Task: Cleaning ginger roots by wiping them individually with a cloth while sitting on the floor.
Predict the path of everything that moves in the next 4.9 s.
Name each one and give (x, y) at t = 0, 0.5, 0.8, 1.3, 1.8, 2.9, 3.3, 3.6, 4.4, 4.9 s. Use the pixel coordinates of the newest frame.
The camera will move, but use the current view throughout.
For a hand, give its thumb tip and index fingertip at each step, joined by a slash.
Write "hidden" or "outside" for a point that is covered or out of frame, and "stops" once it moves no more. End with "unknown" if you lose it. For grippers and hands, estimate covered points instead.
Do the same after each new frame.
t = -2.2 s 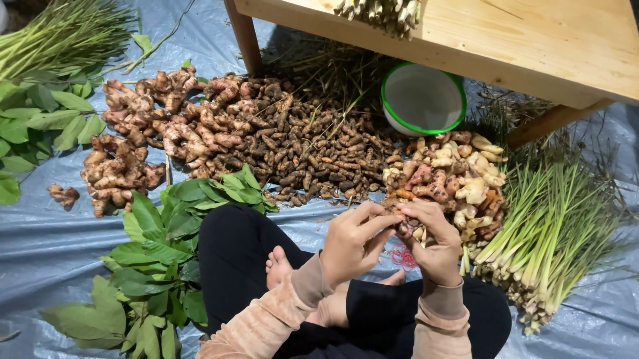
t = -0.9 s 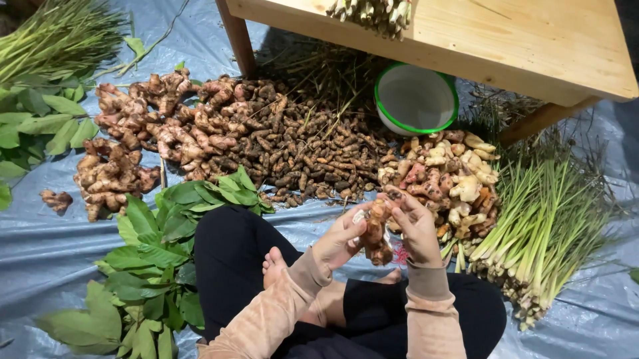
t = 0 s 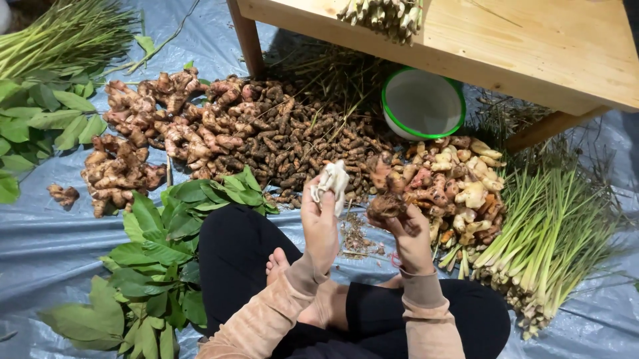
white cloth: (333, 182) (352, 176) (349, 179) (328, 172) (351, 191) (355, 190) (343, 186) (340, 188) (346, 199) (366, 210)
reddish-brown ginger root: (386, 191) (380, 209) (373, 206) (366, 198) (367, 209) (382, 209) (380, 208) (390, 182) (385, 188) (377, 191)
left hand: (333, 191)/(333, 170) (348, 198)/(376, 183) (343, 204)/(366, 189) (319, 191)/(329, 174) (337, 193)/(355, 189) (357, 203)/(374, 195) (353, 202)/(375, 190) (325, 193)/(333, 180) (342, 196)/(342, 187) (377, 224)/(389, 224)
right hand: (387, 215)/(384, 203) (384, 217)/(388, 198) (383, 216)/(388, 199) (380, 212)/(388, 198) (378, 212)/(383, 202) (382, 208)/(380, 204) (380, 210)/(381, 202) (396, 208)/(396, 198) (395, 209)/(382, 207) (382, 215)/(375, 214)

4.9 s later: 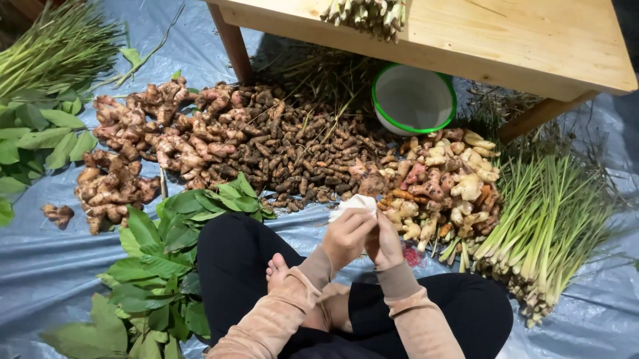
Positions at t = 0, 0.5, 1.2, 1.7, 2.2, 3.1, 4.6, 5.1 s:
white cloth: (357, 206) (352, 216) (329, 259) (331, 271) (335, 258) (401, 208) (509, 229) (463, 210)
reddish-brown ginger root: (370, 184) (380, 183) (478, 108) (488, 15) stops
pale yellow ginger root: (466, 187) (466, 187) (466, 187) (466, 187) (466, 187) (466, 187) hidden (422, 204)
left hand: (369, 220)/(381, 219) (351, 220)/(355, 212) (324, 247)/(334, 238) (327, 259)/(337, 253) (330, 245)/(340, 238) (390, 196)/(401, 185) (471, 210)/(475, 181) (405, 199)/(418, 197)
right hand: (377, 209)/(369, 208) (384, 204)/(381, 202) (472, 135)/(467, 132) (497, 38)/(511, 25) (472, 91)/(481, 75) (439, 213)/(436, 211) (558, 236)/(531, 226) (467, 211)/(463, 206)

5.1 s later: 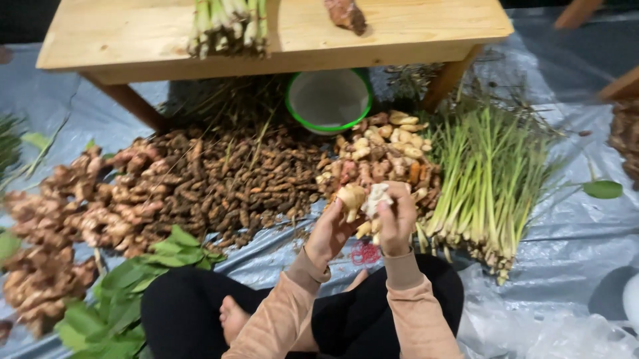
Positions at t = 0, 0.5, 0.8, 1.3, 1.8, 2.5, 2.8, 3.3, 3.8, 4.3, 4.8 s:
white cloth: (376, 198) (317, 209) (346, 206) (319, 219) (303, 217) (317, 238) (315, 241) (347, 213) (309, 228) (330, 214) (288, 232)
pale yellow ginger root: (350, 200) (324, 223) (316, 222) (304, 240) (292, 240) (294, 239) (295, 239) (297, 238) (307, 245) (306, 232) (303, 236)
left hand: (337, 200)/(350, 193) (317, 218)/(332, 210) (297, 211)/(326, 209) (286, 213)/(316, 209) (270, 214)/(300, 208) (301, 214)/(323, 223) (295, 215)/(320, 225) (277, 213)/(315, 223) (293, 217)/(322, 213) (281, 216)/(317, 213) (288, 217)/(314, 211)
right hand: (378, 199)/(376, 195) (327, 204)/(312, 207) (355, 191)/(336, 184) (341, 198)/(328, 198) (316, 232)/(316, 205) (342, 199)/(342, 198) (320, 235)/(316, 229) (375, 185)/(365, 193) (296, 237)/(300, 219) (346, 199)/(335, 206) (294, 235)/(286, 231)

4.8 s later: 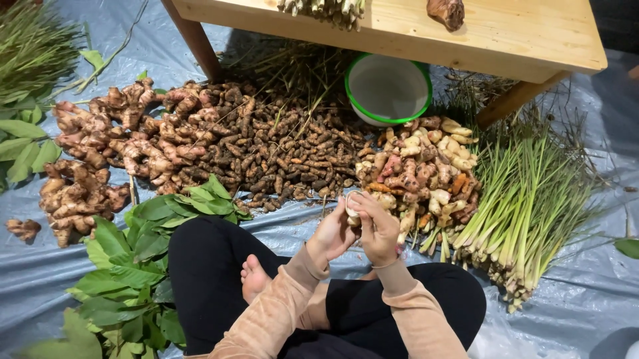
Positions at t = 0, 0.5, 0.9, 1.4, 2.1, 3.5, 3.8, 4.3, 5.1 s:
white cloth: (352, 206) (384, 210) (377, 207) (382, 219) (392, 203) (387, 211) (360, 192) (377, 212) (403, 196)
pale yellow ginger root: (353, 216) (365, 211) (366, 216) (347, 199) (351, 200) (367, 216) (357, 214) (347, 199) (374, 216)
left hand: (338, 195)/(364, 197) (348, 200)/(372, 205) (351, 203)/(369, 203) (328, 187)/(353, 186) (335, 189)/(355, 186) (353, 210)/(367, 202) (344, 200)/(357, 189) (329, 190)/(349, 187) (355, 205)/(378, 194)
right hand: (359, 210)/(349, 206) (409, 198)/(394, 199) (394, 203)/(384, 204) (404, 188)/(398, 192) (425, 199)/(412, 190) (405, 197)/(396, 192) (416, 200)/(409, 188) (405, 196)/(392, 191) (431, 202)/(418, 182)

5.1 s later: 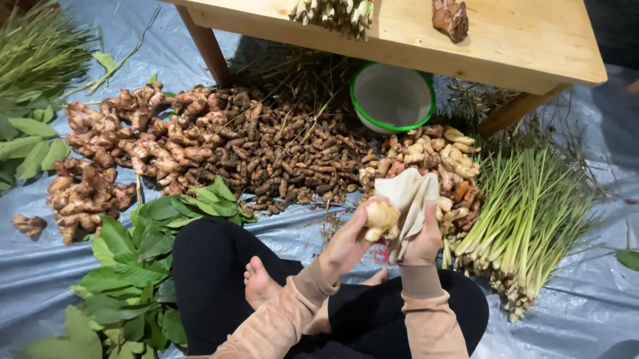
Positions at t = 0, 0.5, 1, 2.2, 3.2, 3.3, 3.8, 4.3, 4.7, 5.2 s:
white cloth: (408, 199) (371, 206) (349, 216) (351, 211) (371, 227) (363, 236) (373, 207) (362, 210) (362, 211) (400, 208)
pale yellow ginger root: (380, 219) (351, 206) (334, 203) (336, 201) (347, 200) (352, 201) (353, 201) (342, 203) (343, 209) (353, 216)
left hand: (362, 207)/(384, 197) (334, 196)/(354, 196) (319, 198)/(336, 194) (316, 200)/(334, 184) (323, 195)/(345, 182) (329, 196)/(352, 183) (340, 193)/(356, 186) (335, 198)/(336, 184) (321, 193)/(347, 185) (335, 195)/(361, 191)
right hand: (437, 206)/(424, 186) (378, 214)/(363, 196) (361, 227)/(348, 209) (347, 228)/(340, 221) (378, 211)/(368, 202) (374, 210)/(364, 205) (362, 213)/(366, 206) (355, 223)/(356, 227) (351, 230)/(355, 215) (392, 225)/(419, 202)

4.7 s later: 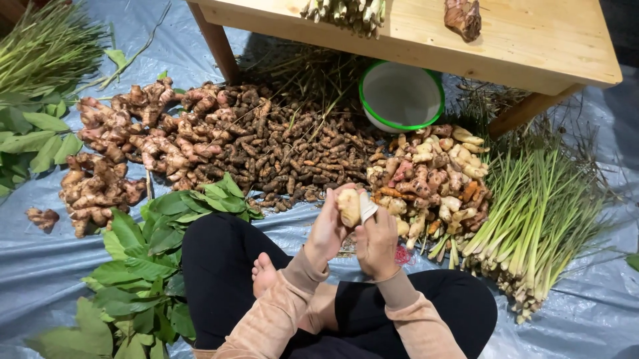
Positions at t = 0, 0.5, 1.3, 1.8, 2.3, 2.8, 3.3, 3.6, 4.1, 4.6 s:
white cloth: (367, 208) (406, 206) (369, 198) (374, 210) (391, 217) (365, 213) (374, 215) (376, 215) (390, 230) (356, 218)
pale yellow ginger root: (348, 206) (358, 213) (363, 221) (359, 221) (371, 226) (355, 210) (361, 210) (358, 207) (360, 210) (355, 204)
left hand: (326, 190)/(353, 182) (340, 192)/(366, 189) (352, 201)/(372, 198) (349, 199)/(369, 197) (360, 206)/(380, 202) (356, 201)/(366, 190) (368, 210)/(375, 194) (369, 207)/(371, 190) (366, 206)/(372, 192) (332, 188)/(365, 191)
right hand: (356, 227)/(360, 213) (398, 223)/(426, 201) (372, 211)/(375, 207) (366, 217)/(372, 214) (379, 211)/(386, 223) (372, 221)/(370, 211) (377, 219)/(376, 208) (379, 220)/(379, 219) (418, 216)/(403, 210) (349, 235)/(347, 216)

